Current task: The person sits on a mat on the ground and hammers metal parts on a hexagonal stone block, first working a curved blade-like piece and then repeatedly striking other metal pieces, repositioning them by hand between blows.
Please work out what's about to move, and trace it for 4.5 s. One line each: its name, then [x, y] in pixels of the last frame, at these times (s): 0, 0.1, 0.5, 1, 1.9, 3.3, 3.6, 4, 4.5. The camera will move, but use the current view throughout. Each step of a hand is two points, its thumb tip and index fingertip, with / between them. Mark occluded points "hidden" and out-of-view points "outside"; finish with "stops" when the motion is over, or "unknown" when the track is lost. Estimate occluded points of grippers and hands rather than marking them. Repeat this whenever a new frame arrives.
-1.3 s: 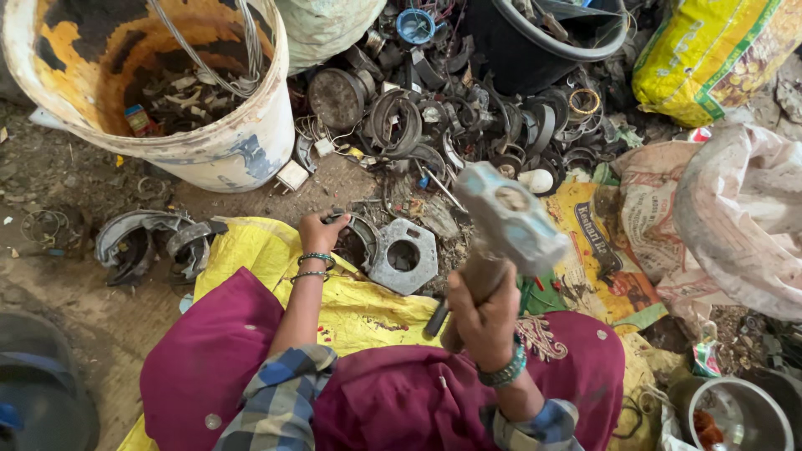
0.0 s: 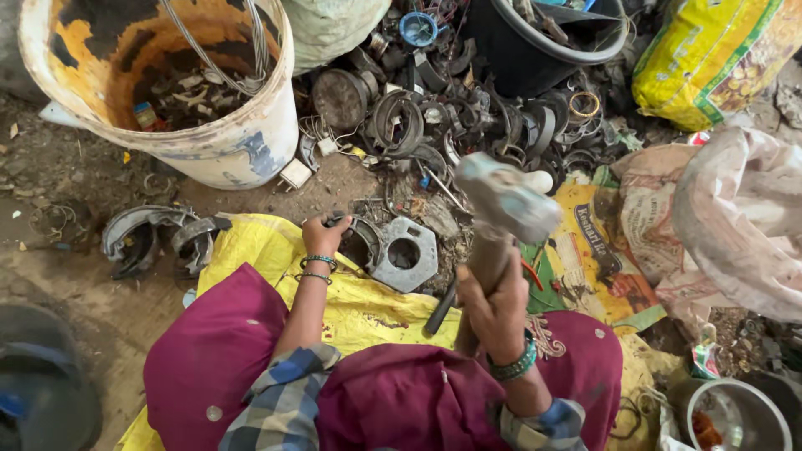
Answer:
hammer with wooden handle: [497, 229] [496, 237] [436, 256] [406, 275] [425, 263] [429, 253] [549, 231] [423, 266] [413, 273]
right hand: [464, 270]/[478, 256] [457, 278]/[470, 261] [429, 289]/[440, 280] [415, 297]/[425, 278] [422, 298]/[435, 286] [426, 289]/[438, 280] [476, 260]/[493, 252] [420, 299]/[432, 293] [416, 301]/[429, 285]

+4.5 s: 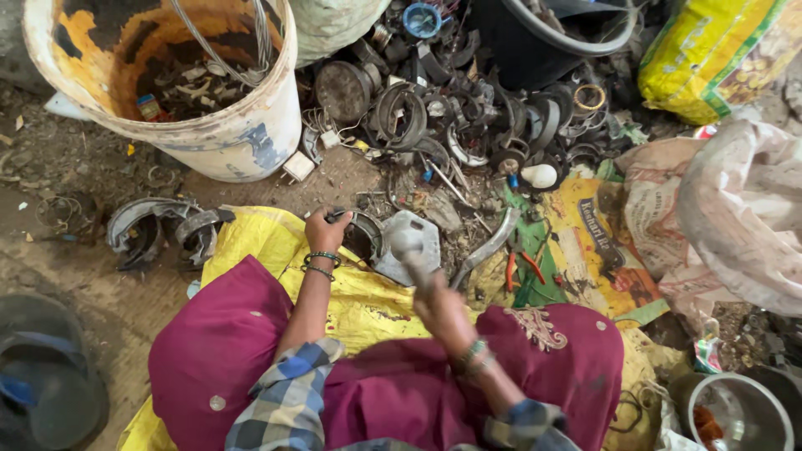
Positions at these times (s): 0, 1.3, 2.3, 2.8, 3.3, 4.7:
hammer with wooden handle: [416, 267] [493, 243] [420, 264] [429, 253] [435, 265] [471, 251]
curved metal brake shoe: [367, 225] [371, 239] [369, 249] [376, 249] [366, 246] [374, 252]
left hand: [351, 209]/[343, 210] [358, 217]/[353, 218] [364, 223]/[351, 216] [370, 223]/[363, 218] [364, 221]/[348, 214] [364, 276]/[363, 272]
right hand: [419, 295]/[432, 279] [455, 271]/[475, 262] [414, 290]/[429, 281] [419, 277]/[436, 265] [429, 289]/[430, 288] [446, 285]/[463, 270]

